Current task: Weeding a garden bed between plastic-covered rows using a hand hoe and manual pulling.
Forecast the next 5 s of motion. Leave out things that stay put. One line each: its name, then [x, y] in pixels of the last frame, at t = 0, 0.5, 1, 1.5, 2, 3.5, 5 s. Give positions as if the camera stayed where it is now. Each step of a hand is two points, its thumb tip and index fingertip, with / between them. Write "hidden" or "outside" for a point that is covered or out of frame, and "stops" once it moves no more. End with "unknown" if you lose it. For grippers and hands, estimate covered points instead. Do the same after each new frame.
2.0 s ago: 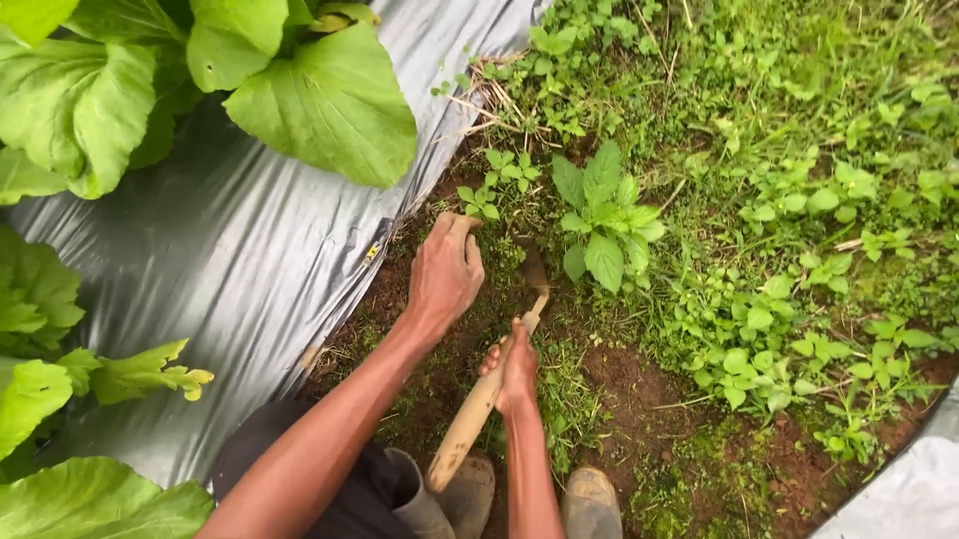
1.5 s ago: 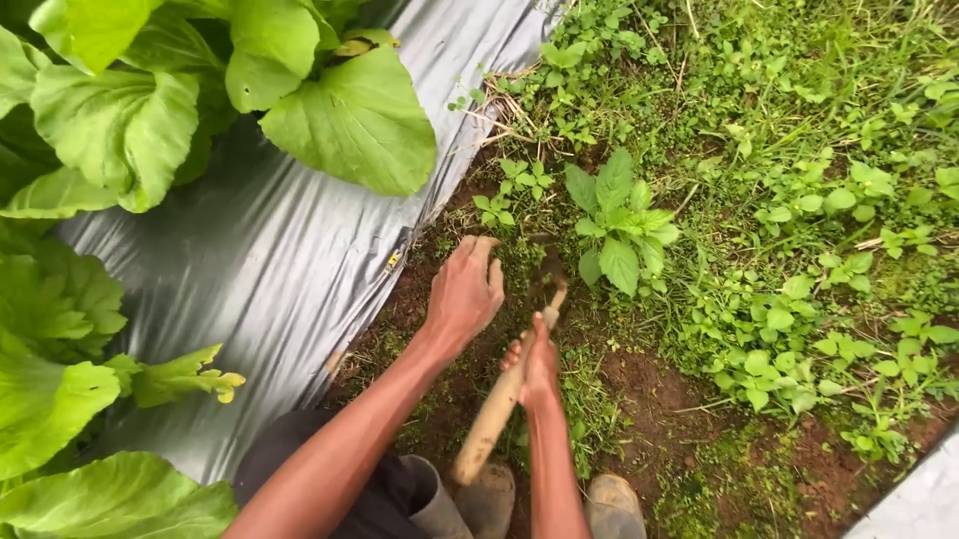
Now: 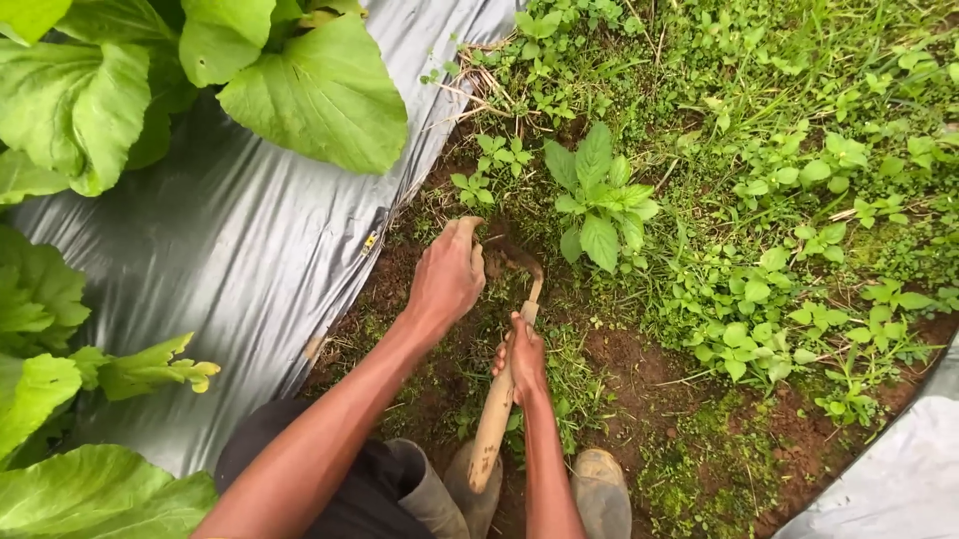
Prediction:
hand hoe with wooden handle: [511, 355] [500, 370] [553, 372] [576, 365] [588, 366] [501, 358] [502, 355]
left hand: [477, 250]/[485, 224] [469, 252]/[479, 227] [474, 293]/[516, 256] [480, 331]/[489, 329] [538, 349]/[521, 337] [458, 291]/[475, 283] [468, 318]/[482, 309]
right hand: [516, 315]/[506, 337] [508, 330]/[496, 349] [556, 334]/[547, 350] [585, 332]/[575, 349] [596, 332]/[585, 350] [519, 318]/[503, 338] [519, 314]/[504, 335]

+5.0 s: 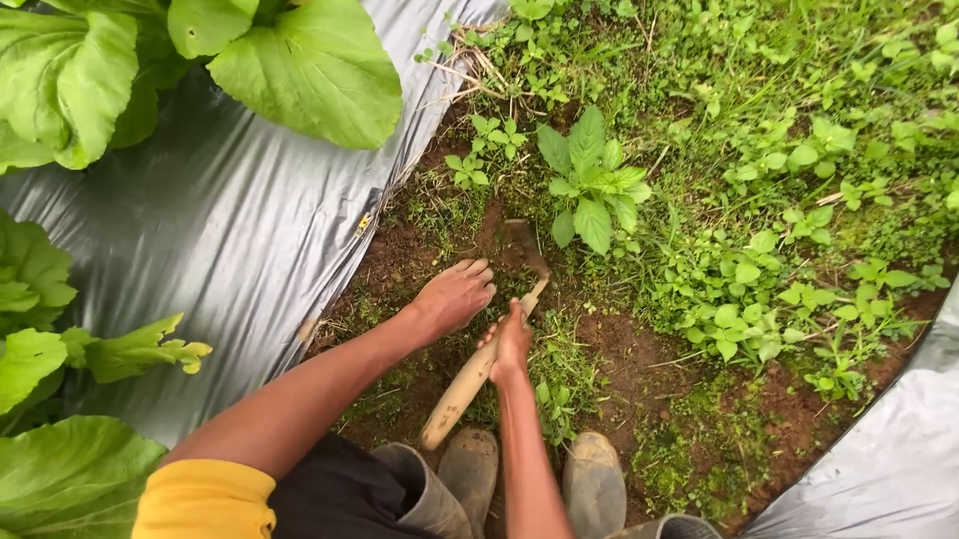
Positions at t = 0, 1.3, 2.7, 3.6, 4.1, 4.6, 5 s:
hand hoe with wooden handle: [499, 340] [504, 326] [507, 343] [554, 342] [601, 348] [586, 356] [592, 353]
left hand: [466, 302]/[479, 294] [500, 273]/[501, 258] [434, 270]/[449, 267] [483, 334]/[493, 342] [540, 326]/[540, 338] [596, 285]/[606, 262] [580, 285]/[578, 290]
right hand: [516, 299]/[501, 320] [523, 293]/[505, 305] [521, 307]/[509, 326] [567, 303]/[559, 319] [616, 323]/[615, 325] [595, 330]/[590, 334] [596, 326]/[593, 331]

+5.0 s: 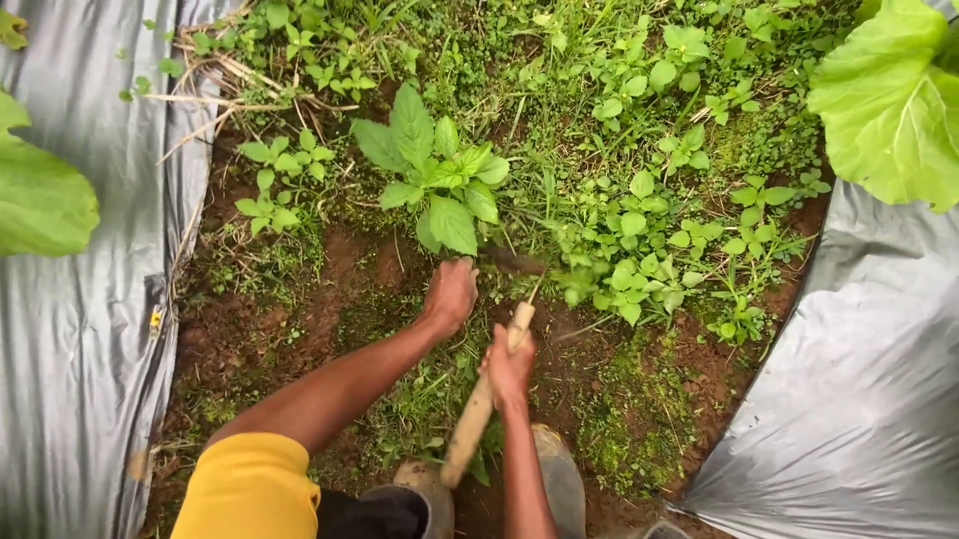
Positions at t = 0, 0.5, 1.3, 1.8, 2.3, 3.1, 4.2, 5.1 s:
hand hoe with wooden handle: [502, 356] [520, 353] [528, 341] [517, 343] [528, 331] [541, 346] [507, 405] [570, 442]
left hand: [475, 284]/[476, 287] [470, 289]/[468, 287] [470, 297]/[469, 289] [477, 274]/[454, 256] [461, 280]/[465, 279] [496, 311]/[495, 290] [455, 414]/[479, 363] [441, 390]/[452, 387]
right hand: [499, 326]/[499, 331] [520, 323]/[522, 324] [523, 315]/[524, 316] [513, 313]/[512, 313] [520, 306]/[518, 308] [538, 321]/[537, 325] [499, 372]/[496, 374] [578, 413]/[585, 416]

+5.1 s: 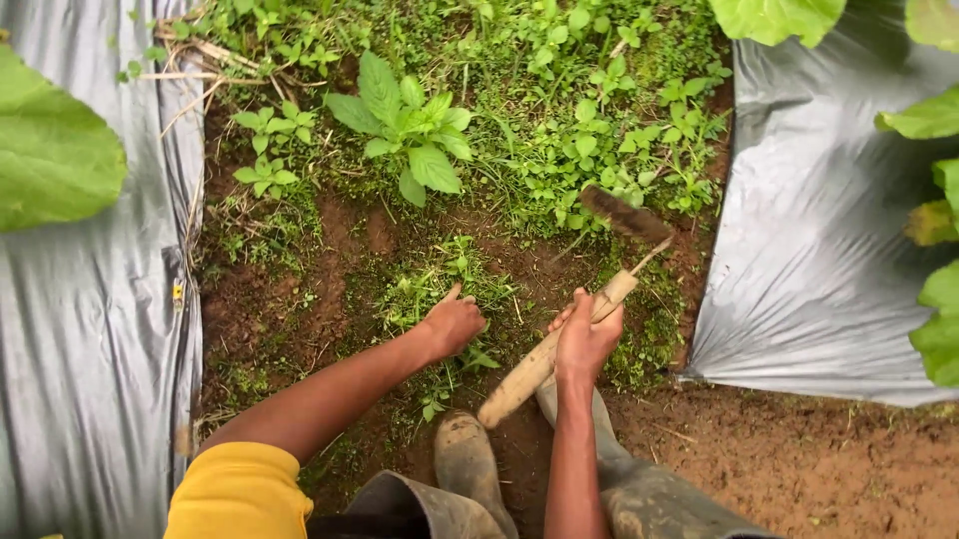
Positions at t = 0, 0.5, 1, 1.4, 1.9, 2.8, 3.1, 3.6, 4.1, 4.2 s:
hand hoe with wooden handle: [580, 322] [543, 318] [621, 309] [655, 303] [616, 283] [591, 294] [583, 293] [581, 285] [575, 295] [579, 294]
left hand: [452, 338]/[460, 334] [521, 237]/[506, 241] [453, 278]/[443, 257] [592, 247]/[591, 243] [649, 220]/[634, 204] [610, 223]/[607, 228] [598, 230]/[594, 235] [554, 214]/[542, 217] [572, 225]/[563, 210] [564, 223]/[562, 215]
right hand: [580, 294]/[586, 296] [525, 325]/[523, 309] [612, 287]/[609, 281] [652, 276]/[652, 279] [612, 261]/[608, 273] [587, 275]/[590, 287] [583, 276]/[584, 286] [582, 265]/[583, 275] [570, 277]/[576, 287] [575, 279]/[579, 287]

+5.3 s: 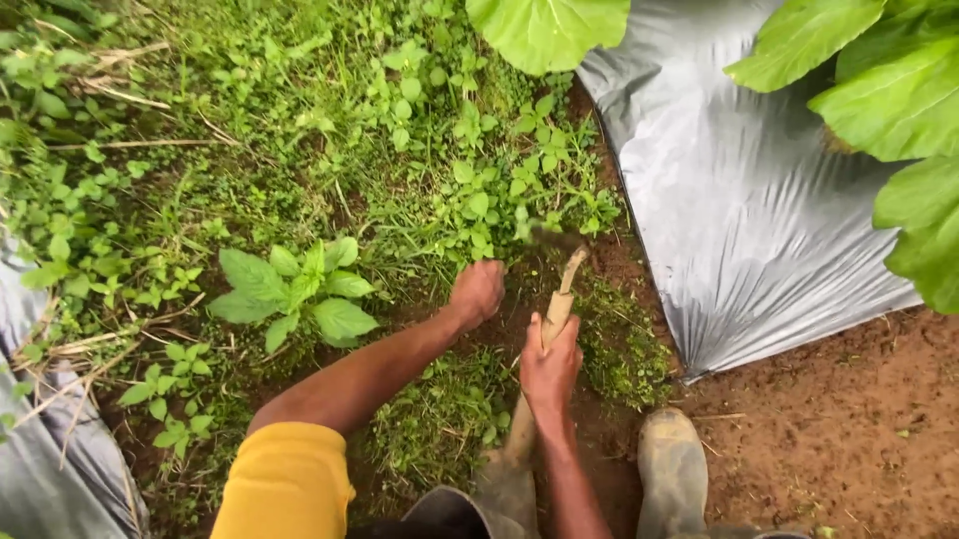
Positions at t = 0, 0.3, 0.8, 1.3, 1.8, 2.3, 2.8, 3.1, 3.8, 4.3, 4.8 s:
hand hoe with wooden handle: [547, 341] [546, 340] [522, 349] [505, 356] [518, 356] [525, 367] [517, 375] [514, 374] [506, 369] [504, 365] [513, 376]
left hand: [494, 288]/[494, 293] [498, 282]/[496, 289] [483, 291]/[485, 295] [483, 289]/[479, 295] [473, 289]/[476, 294] [499, 311]/[515, 278] [490, 315]/[495, 315] [484, 308]/[487, 309] [482, 289]/[484, 294] [478, 290]/[471, 296] [470, 293]/[471, 295]
right hand: [536, 320]/[545, 323] [532, 321]/[539, 326] [518, 325]/[523, 327] [503, 333]/[508, 330] [515, 336]/[526, 334] [520, 343]/[527, 348] [514, 358]/[518, 357] [516, 355]/[519, 356] [507, 337]/[510, 343] [505, 339]/[507, 341] [516, 356]/[524, 357]

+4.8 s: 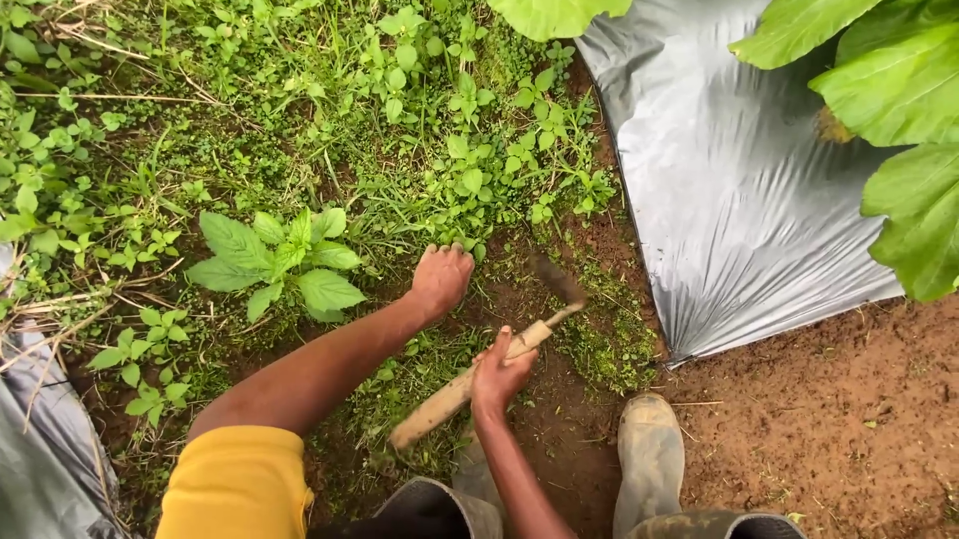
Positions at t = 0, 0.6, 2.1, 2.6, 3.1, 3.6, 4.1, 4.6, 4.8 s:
hand hoe with wooden handle: [501, 356] [527, 343] [536, 346] [534, 345] [545, 341] [542, 338] [542, 340] [539, 334] [533, 338]
left hand: [459, 273]/[460, 276] [526, 270]/[509, 254] [512, 280]/[517, 283] [473, 267]/[485, 256] [529, 276]/[528, 265] [511, 255]/[513, 256] [539, 270]/[525, 253] [516, 268]/[517, 266] [491, 284]/[495, 275]
right hand: [504, 337]/[512, 338] [519, 331]/[524, 336] [535, 329]/[540, 325] [532, 328]/[538, 325] [537, 327]/[538, 325] [536, 325]/[541, 317] [535, 321]/[538, 318] [531, 320]/[533, 320] [525, 321]/[526, 327]

